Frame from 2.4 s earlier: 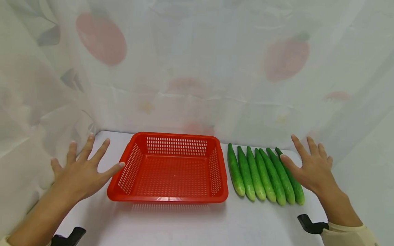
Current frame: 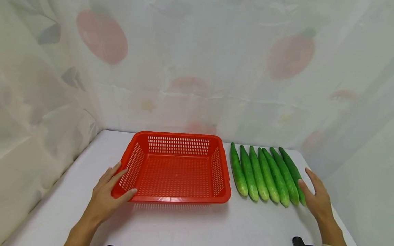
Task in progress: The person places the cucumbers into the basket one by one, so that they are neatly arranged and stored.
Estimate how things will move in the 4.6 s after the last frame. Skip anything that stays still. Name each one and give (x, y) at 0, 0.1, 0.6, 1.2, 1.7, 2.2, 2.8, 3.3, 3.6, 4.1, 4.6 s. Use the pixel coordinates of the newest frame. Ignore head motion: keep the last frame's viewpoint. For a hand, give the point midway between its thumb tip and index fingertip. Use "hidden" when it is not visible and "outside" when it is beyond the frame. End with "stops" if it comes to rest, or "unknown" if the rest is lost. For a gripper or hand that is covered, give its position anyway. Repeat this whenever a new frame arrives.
green cucumber: (295, 174) (295, 174) (295, 174) (293, 173) (298, 176) (301, 176) (304, 162) (297, 154) (289, 152) (272, 147) (251, 148)
right hand: (302, 176) (303, 177) (302, 182) (302, 191) (310, 191) (319, 191) (324, 180) (320, 173) (314, 169) (299, 163) (281, 161)

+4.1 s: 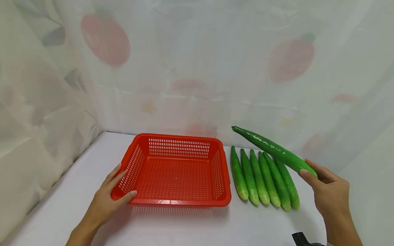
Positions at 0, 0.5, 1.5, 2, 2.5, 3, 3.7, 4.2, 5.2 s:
green cucumber: (276, 150) (256, 151) (211, 163) (190, 172) (179, 181) (178, 188) (175, 191) (176, 194) (174, 196)
right hand: (300, 167) (282, 164) (234, 168) (211, 174) (198, 179) (191, 185) (189, 188) (189, 194) (196, 180)

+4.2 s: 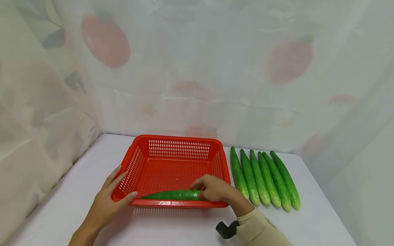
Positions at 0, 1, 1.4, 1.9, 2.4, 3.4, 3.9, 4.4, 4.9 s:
right hand: (189, 195) (196, 181) (210, 176) (231, 172) (253, 172) (288, 173) (295, 177) (299, 182) (296, 186)

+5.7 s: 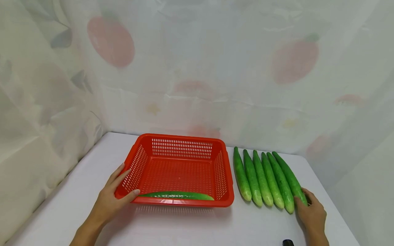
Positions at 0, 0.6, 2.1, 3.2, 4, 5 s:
green cucumber: (292, 180) (297, 181) (289, 163) (264, 151) (235, 153) (202, 163)
right hand: (299, 194) (310, 194) (305, 179) (284, 167) (255, 164) (221, 168)

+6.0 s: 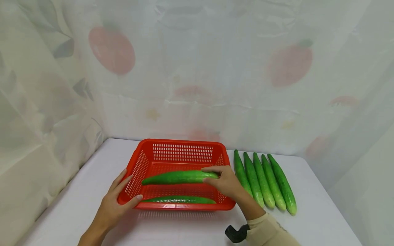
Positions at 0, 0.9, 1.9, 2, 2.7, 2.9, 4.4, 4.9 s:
green cucumber: (182, 177) (178, 185) (177, 188) (178, 188) (189, 177) stops
right hand: (197, 176) (192, 182) (192, 187) (192, 187) (194, 177) (197, 175) (264, 169) (286, 171)

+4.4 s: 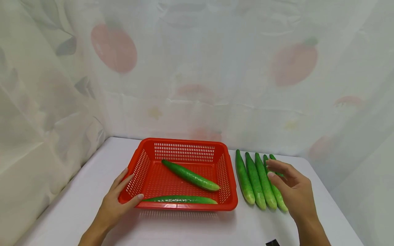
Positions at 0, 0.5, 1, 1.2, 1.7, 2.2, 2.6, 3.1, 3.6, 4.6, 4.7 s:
green cucumber: (274, 159) (274, 159) (274, 159) (274, 159) (274, 159) (274, 159) (274, 159) (285, 183) (291, 182) (293, 167) (291, 166)
right hand: (266, 169) (288, 171) (298, 176) (300, 178) (301, 182) (297, 187) (293, 192) (292, 196) (306, 196) (309, 185) (309, 184)

